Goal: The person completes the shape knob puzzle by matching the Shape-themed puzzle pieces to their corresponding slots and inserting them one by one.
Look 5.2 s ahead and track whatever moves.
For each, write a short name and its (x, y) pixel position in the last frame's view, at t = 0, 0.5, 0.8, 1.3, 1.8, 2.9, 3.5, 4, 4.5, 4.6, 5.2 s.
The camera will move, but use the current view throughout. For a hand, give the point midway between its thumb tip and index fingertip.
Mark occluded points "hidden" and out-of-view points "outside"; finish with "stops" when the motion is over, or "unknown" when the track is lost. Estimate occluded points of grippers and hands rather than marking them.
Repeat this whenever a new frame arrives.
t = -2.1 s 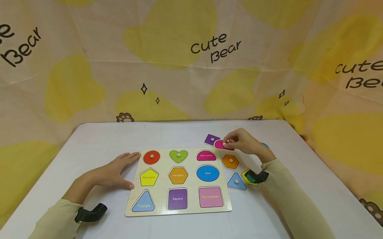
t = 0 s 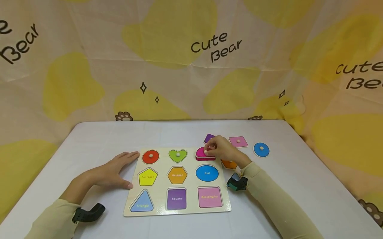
yellow pentagon puzzle piece: (249, 177) (249, 177) (249, 177) (249, 177) (249, 177) (249, 177) (250, 178) (251, 177) (250, 173) (249, 171) (239, 163)
right hand: (202, 153) (202, 155) (202, 156) (207, 149) (217, 149) (235, 159) (245, 176) (248, 178) (248, 173) (247, 171) (237, 162)

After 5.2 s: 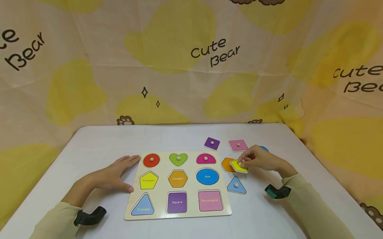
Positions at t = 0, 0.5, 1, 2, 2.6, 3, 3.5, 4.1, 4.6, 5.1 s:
yellow pentagon puzzle piece: (239, 167) (235, 163) (229, 162) (206, 166) (194, 168) (184, 169) (172, 170) (158, 174) (148, 178) (147, 181)
right hand: (237, 165) (233, 162) (227, 162) (204, 165) (191, 167) (181, 168) (169, 169) (156, 174) (145, 177) (145, 181)

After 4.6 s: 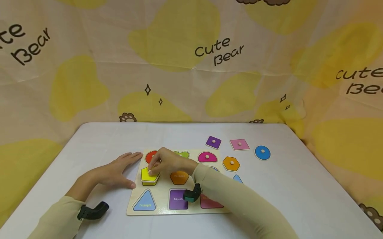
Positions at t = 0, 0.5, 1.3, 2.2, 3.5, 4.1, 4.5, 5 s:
right hand: (147, 174) (147, 178) (146, 178) (149, 171) (187, 163) (208, 153) (219, 153) (226, 157)

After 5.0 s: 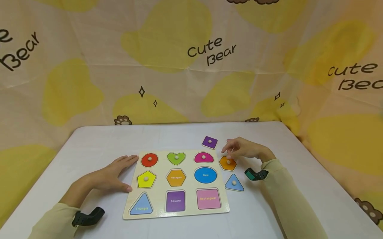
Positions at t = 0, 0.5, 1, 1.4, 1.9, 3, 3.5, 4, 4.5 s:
orange hexagon puzzle piece: (227, 163) (227, 163) (228, 163) (227, 163) (227, 157) (214, 152) (208, 154) (204, 155) (199, 158)
right hand: (223, 156) (224, 161) (225, 162) (226, 162) (224, 158) (213, 152) (207, 153) (202, 156) (197, 159)

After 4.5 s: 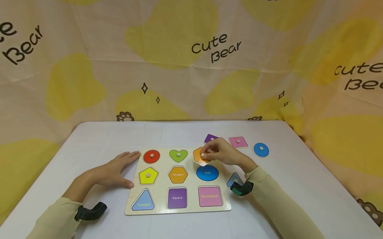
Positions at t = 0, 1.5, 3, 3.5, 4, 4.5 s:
orange hexagon puzzle piece: (202, 156) (181, 165) (177, 173) stops
right hand: (200, 157) (178, 166) (175, 174) stops

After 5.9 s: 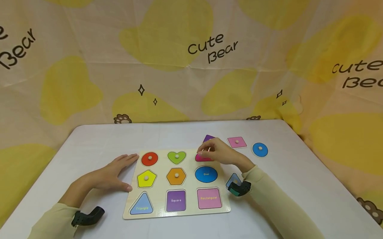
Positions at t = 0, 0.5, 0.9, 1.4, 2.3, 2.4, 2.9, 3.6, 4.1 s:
right hand: (196, 155) (220, 147) (240, 143) (253, 140) (257, 148) (257, 148) (257, 148) (259, 146) (254, 146)

